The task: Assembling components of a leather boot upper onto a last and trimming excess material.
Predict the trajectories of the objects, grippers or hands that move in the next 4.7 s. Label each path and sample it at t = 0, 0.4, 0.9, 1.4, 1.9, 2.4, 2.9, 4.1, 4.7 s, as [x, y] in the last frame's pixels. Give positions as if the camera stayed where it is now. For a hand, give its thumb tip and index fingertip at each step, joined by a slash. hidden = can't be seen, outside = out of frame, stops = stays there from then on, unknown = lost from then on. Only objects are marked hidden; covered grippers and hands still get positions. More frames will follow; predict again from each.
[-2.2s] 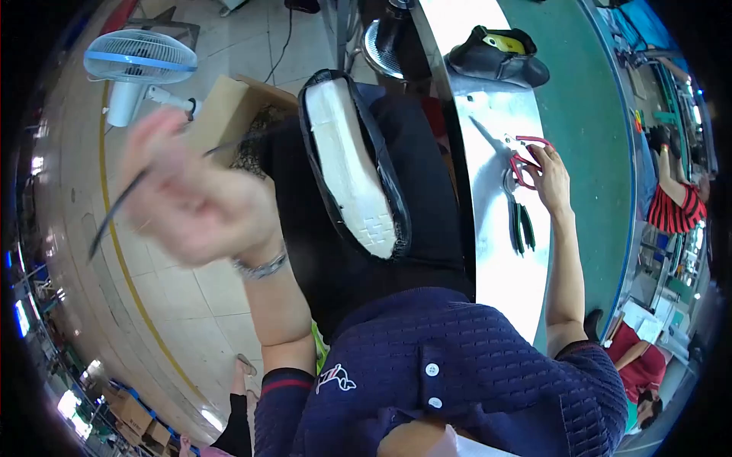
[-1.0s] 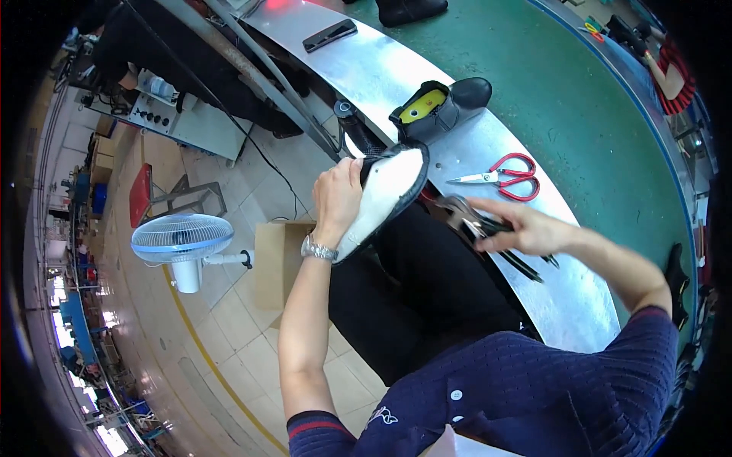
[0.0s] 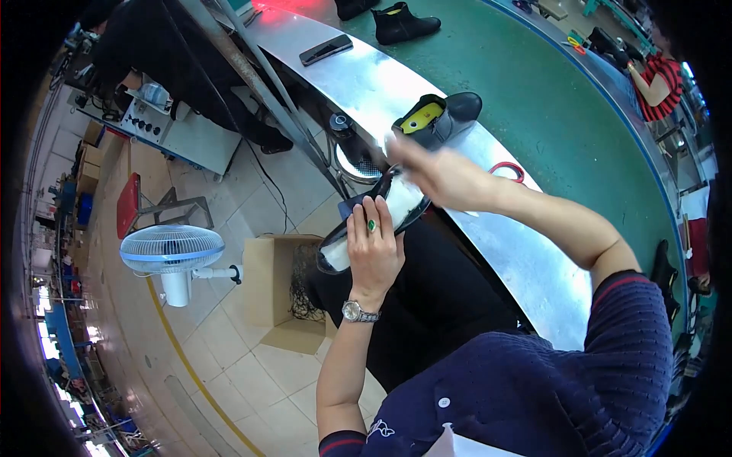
black leather boot on a last with white insole: [375, 217] [375, 220] [377, 222] [383, 213] [391, 215] [385, 217] [385, 219] [376, 227] [369, 285]
green-handled lasting pliers: [400, 160] [419, 177] [422, 180] [436, 213] [438, 217] [408, 163] [386, 183] [368, 177] [387, 286]
left hand: [395, 234]/[379, 199] [395, 232]/[377, 198] [396, 230]/[377, 199] [363, 203]/[362, 183] [395, 240]/[372, 205] [384, 234]/[372, 205] [386, 232]/[375, 213] [366, 266]/[308, 219] [339, 314]/[337, 308]
right hand: [410, 188]/[386, 147] [422, 185]/[396, 146] [430, 192]/[394, 151] [427, 222]/[407, 200] [427, 230]/[410, 196] [410, 198]/[389, 161] [399, 213]/[361, 172] [381, 196]/[354, 165] [400, 306]/[364, 285]

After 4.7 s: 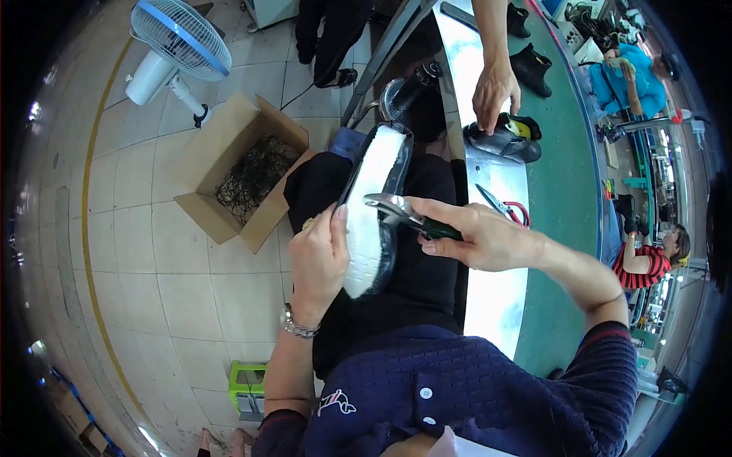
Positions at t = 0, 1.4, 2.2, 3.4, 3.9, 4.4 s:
black leather boot on a last with white insole: [373, 208] [375, 208] [369, 210] [383, 210] [385, 217] [383, 219]
green-handled lasting pliers: [414, 219] [396, 159] [400, 190] [399, 248] [388, 224] [377, 225]
left hand: [342, 212]/[334, 207] [373, 199]/[357, 169] [368, 221]/[352, 182] [342, 219]/[360, 196] [379, 237]/[363, 202] [346, 239]/[370, 216]
right hand: [428, 246]/[405, 201] [406, 180]/[368, 138] [405, 215]/[372, 173] [442, 247]/[384, 248] [409, 238]/[368, 201] [420, 237]/[365, 205]

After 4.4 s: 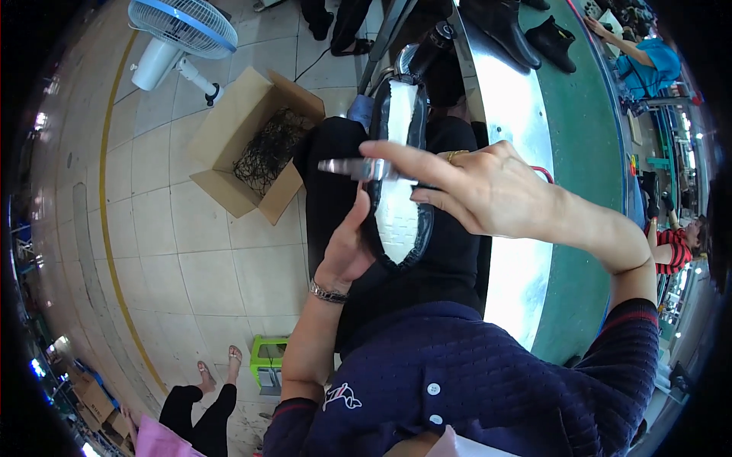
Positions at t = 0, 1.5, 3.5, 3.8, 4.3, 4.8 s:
black leather boot on a last with white insole: [399, 177] [402, 157] [409, 158] [487, 137] [582, 183] [582, 183]
black leather boot on a last with white insole: [552, 43] [552, 43] [552, 43] [552, 43] [552, 43] [556, 65]
green-handled lasting pliers: [383, 170] [515, 209] [528, 147] stops
left hand: [359, 196]/[386, 175] [426, 237]/[378, 121] [359, 77]/[436, 96] [407, 80]/[422, 87] [387, 109]/[387, 105] [385, 131]/[384, 121]
right hand: [436, 190]/[372, 153] [509, 202]/[489, 204] [499, 233]/[478, 155] [543, 190]/[548, 155] [573, 143]/[573, 142] [544, 44]/[552, 46]

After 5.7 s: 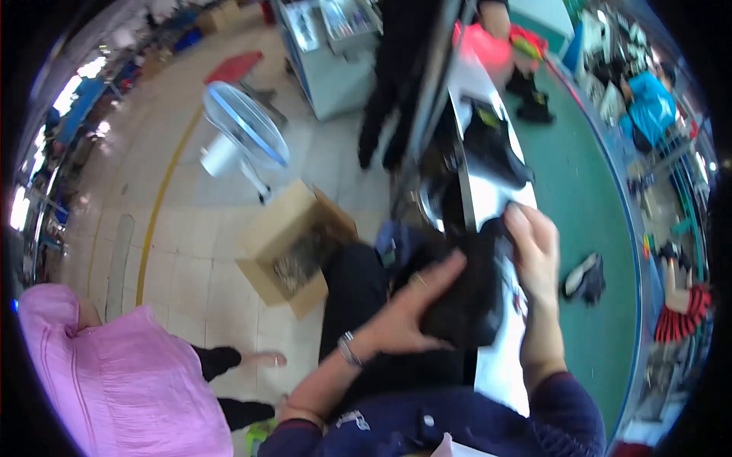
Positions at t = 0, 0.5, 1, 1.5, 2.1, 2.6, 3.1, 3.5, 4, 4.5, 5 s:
black leather boot on a last with white insole: [475, 286] [411, 274] [430, 291] [426, 289] [416, 290] [411, 294] [419, 299] [379, 266] [377, 284] [391, 277] [402, 273]
green-handled lasting pliers: [520, 260] [520, 260] [520, 260] [520, 260] [520, 260] [520, 260] [520, 260] [520, 260] [522, 250] [442, 253] [429, 243]
thin black tie strip: hidden hidden hidden hidden hidden hidden hidden hidden [360, 261] [390, 262] [401, 262]
right hand: [509, 218]/[499, 214] [408, 330]/[421, 275] [432, 319]/[433, 273] [420, 318]/[415, 262] [419, 315]/[408, 259] [410, 319]/[402, 269] [422, 282]/[414, 262] [500, 260]/[507, 245] [516, 252]/[518, 244] [448, 278]/[439, 237] [429, 255]/[426, 231]

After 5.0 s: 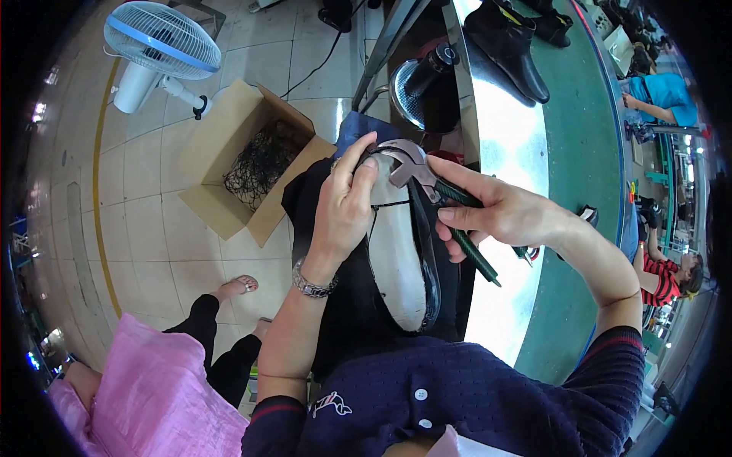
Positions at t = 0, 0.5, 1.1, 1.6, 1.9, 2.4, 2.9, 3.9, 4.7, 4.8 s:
black leather boot on a last with white insole: [400, 242] [403, 246] [406, 244] [400, 241] [397, 241] [397, 241] [394, 244] [394, 244] [407, 241] [420, 228]
red-handled scissors: [531, 250] [531, 250] [531, 250] [531, 250] [531, 250] [531, 250] [514, 243] [453, 294] [507, 256] [507, 257]
green-handled lasting pliers: [444, 200] [440, 207] [422, 151] [398, 151] [416, 146] [525, 167] [530, 173] stops
thin black tie strip: [389, 205] [390, 212] [390, 206] [381, 201] [376, 200] [372, 197] [371, 197] [375, 219] hidden hidden
left hand: [369, 161]/[372, 139] [374, 171]/[379, 147] [376, 163]/[377, 140] [372, 168]/[371, 138] [370, 172]/[371, 139] [372, 151]/[376, 135] [356, 161]/[351, 130] [365, 217]/[362, 217] [431, 239]/[436, 201] [458, 232]/[463, 201]
right hand: [440, 213]/[428, 163] [440, 230]/[430, 176] [442, 195]/[419, 134] [434, 186]/[400, 126] [441, 178]/[423, 119] [523, 184]/[526, 164] [515, 262]/[521, 245] [449, 285]/[450, 317] [515, 262]/[524, 255] [523, 238]/[530, 230]

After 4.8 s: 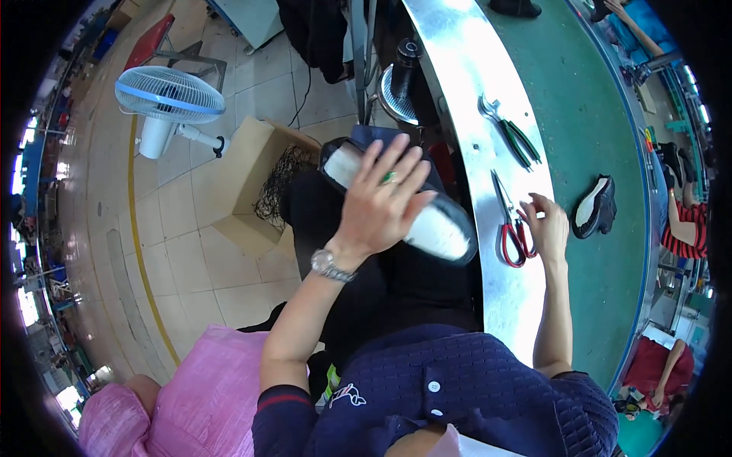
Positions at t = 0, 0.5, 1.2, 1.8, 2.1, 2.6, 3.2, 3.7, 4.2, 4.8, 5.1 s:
black leather boot on a last with white insole: [397, 202] [414, 126] [403, 139] [408, 144] [405, 135] [404, 144] [402, 145] [404, 141] [414, 135] [403, 141] [404, 138]
green-handled lasting pliers: [508, 131] [509, 122] [479, 131] [484, 83] [462, 77] [472, 136] [470, 97] [466, 103] [481, 146] [444, 123] [425, 102]
left hand: [431, 198]/[429, 168] [429, 92]/[417, 93] [430, 158]/[413, 97] [431, 162]/[427, 116] [426, 154]/[421, 110] [433, 170]/[416, 111] [443, 158]/[432, 111] [449, 153]/[430, 111] [395, 135]/[391, 109] [401, 168]/[391, 123] [398, 161]/[395, 124]
right hand: [526, 204]/[533, 195] [504, 129]/[510, 114] [470, 142]/[458, 107] [474, 123]/[465, 78] [463, 123]/[451, 79] [463, 158]/[457, 116] [471, 111]/[460, 74] [467, 124]/[459, 83] [469, 164]/[452, 133] [459, 165]/[435, 123] [449, 144]/[430, 93]

